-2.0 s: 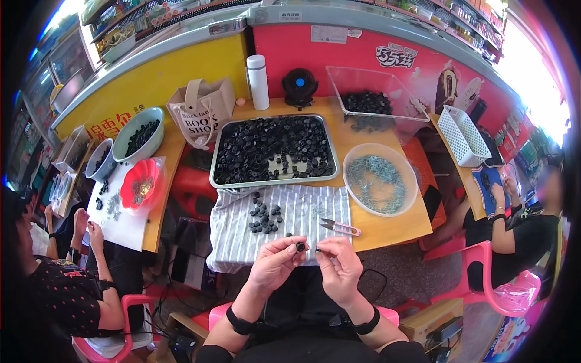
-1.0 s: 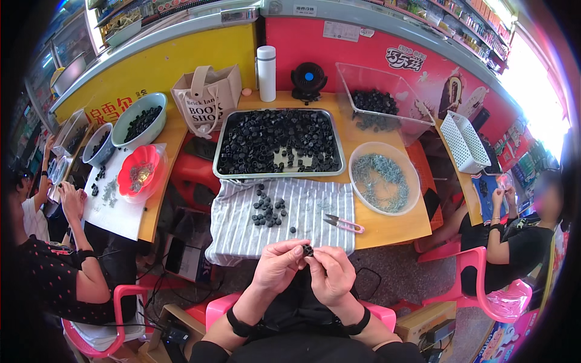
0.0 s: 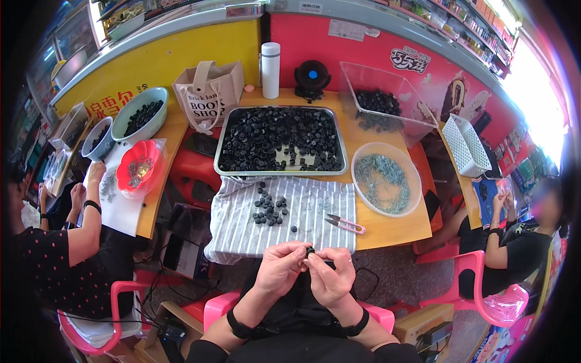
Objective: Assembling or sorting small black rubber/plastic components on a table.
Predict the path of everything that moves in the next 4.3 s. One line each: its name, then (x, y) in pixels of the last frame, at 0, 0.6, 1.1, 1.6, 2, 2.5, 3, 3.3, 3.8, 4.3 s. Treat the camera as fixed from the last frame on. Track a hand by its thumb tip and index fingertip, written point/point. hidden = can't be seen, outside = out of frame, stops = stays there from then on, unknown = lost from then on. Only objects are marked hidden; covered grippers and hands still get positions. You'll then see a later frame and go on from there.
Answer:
small black plastic cap: (310, 250) (310, 254) (308, 255) (306, 258) (306, 253) (301, 255) (333, 244) hidden hidden hidden
left hand: (299, 250)/(308, 244) (299, 254)/(309, 247) (300, 255)/(309, 247) (299, 254)/(309, 251) (297, 251)/(306, 252) (291, 253)/(297, 249) (282, 219)/(284, 220) (285, 224)/(285, 225) (286, 226)/(286, 226) (258, 218)/(256, 215)
right hand: (310, 261)/(313, 254) (310, 264)/(314, 261) (310, 263)/(312, 261) (305, 260)/(314, 256) (302, 259)/(314, 253) (301, 260)/(303, 249) (331, 247)/(333, 242) (404, 102)/(425, 83) (316, 170)/(317, 154) (290, 150)/(294, 139)

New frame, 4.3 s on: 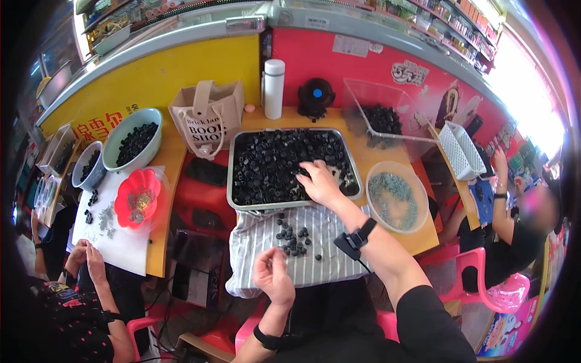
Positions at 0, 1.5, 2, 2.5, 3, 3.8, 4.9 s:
handful of black plastic parts: hidden hidden (278, 194) (282, 194) (288, 231) (298, 242) (298, 242)
left hand: (278, 252)/(276, 250) (277, 248)/(276, 244) (276, 247)/(275, 245) (271, 246)/(271, 243) (268, 242)/(266, 237) (265, 238)/(266, 230) (291, 249)/(291, 241)
right hand: (299, 177)/(302, 165) (271, 185)/(259, 171) (273, 215)/(270, 199) (268, 197)/(276, 194) (280, 222)/(286, 219) (332, 266)/(334, 255) (322, 241)/(323, 236)

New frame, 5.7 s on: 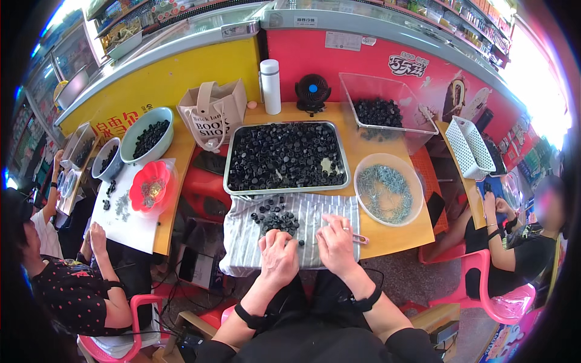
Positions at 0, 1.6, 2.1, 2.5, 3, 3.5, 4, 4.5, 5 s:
small black plastic disc: (301, 242) (310, 250) (311, 251) (313, 250) (315, 248) (322, 251) (317, 250) (317, 253) (316, 255)
small black plastic cap: hidden hidden hidden hidden hidden hidden (302, 243) (313, 250) (313, 252)
left hand: (295, 250)/(296, 241) (307, 249)/(310, 243) (307, 249)/(310, 246) (306, 249)/(312, 246) (300, 246)/(303, 237) (287, 253)/(293, 243) (293, 245)/(300, 234) (304, 252)/(311, 242) (303, 255)/(309, 248)
right hand: (319, 237)/(321, 235) (313, 254)/(318, 252) (312, 256)/(315, 255) (312, 257)/(319, 253) (317, 253)/(317, 246) (326, 253)/(326, 247) (317, 255)/(322, 248) (319, 258)/(321, 252) (317, 258)/(322, 254)

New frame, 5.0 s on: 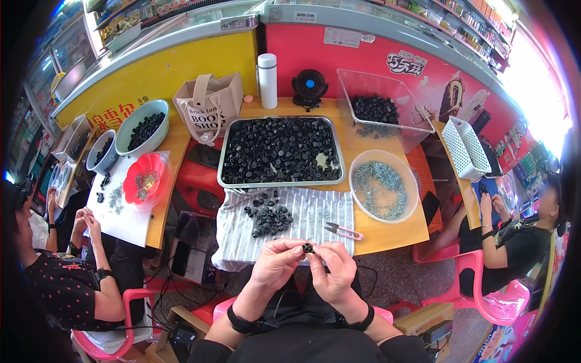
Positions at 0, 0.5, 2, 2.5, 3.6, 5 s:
left hand: (297, 250)/(303, 243) (298, 250)/(304, 244) (302, 255)/(305, 251) (301, 256)/(304, 254) (300, 256)/(301, 256) (295, 253)/(297, 254)
right hand: (311, 253)/(316, 248) (312, 256)/(317, 252) (313, 259)/(312, 255) (306, 263)/(313, 258) (304, 264)/(312, 255) (387, 116)/(395, 104)

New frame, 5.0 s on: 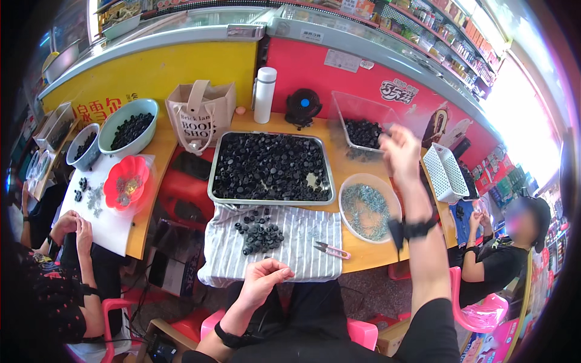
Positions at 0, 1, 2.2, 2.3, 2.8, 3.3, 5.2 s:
left hand: (287, 271)/(288, 271) (277, 269)/(280, 268) (284, 267)/(291, 262) (285, 268)/(291, 262) (279, 259)/(283, 253) (284, 263)/(287, 257) (285, 262)/(287, 255)
right hand: (382, 144)/(389, 133) (282, 233)/(283, 229) (294, 272)/(295, 266) (295, 273)/(295, 267) (304, 266)/(304, 261) (325, 239)/(320, 232) (326, 233)/(325, 233)

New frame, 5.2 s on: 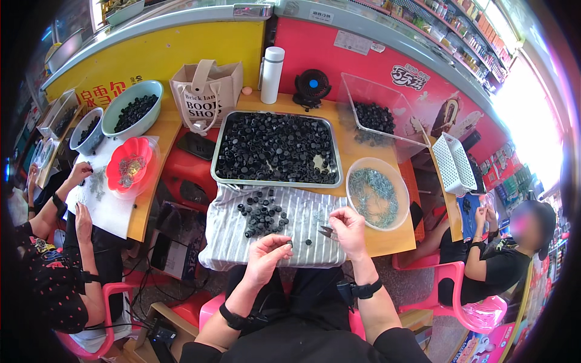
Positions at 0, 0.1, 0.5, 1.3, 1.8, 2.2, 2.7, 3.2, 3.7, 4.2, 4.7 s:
small black plastic cap: (290, 244) (291, 244) (291, 243) (292, 244) (291, 244) (288, 242) (292, 248) (293, 251) (295, 254) (297, 257) (296, 262)
small black plastic disc: (308, 242) (308, 242) (308, 242) (306, 242) (305, 241) (306, 241) (303, 250) (299, 254) (298, 256) (299, 259) (297, 264)
right hand: (331, 218)/(330, 217) (333, 219)/(333, 218) (317, 243)/(316, 242) (313, 242)/(312, 239) (310, 246)/(310, 239) (306, 248)/(305, 240) (302, 255)/(305, 248) (301, 257)/(303, 251) (301, 259)/(302, 253) (300, 262)/(305, 259) (297, 267)/(303, 263)

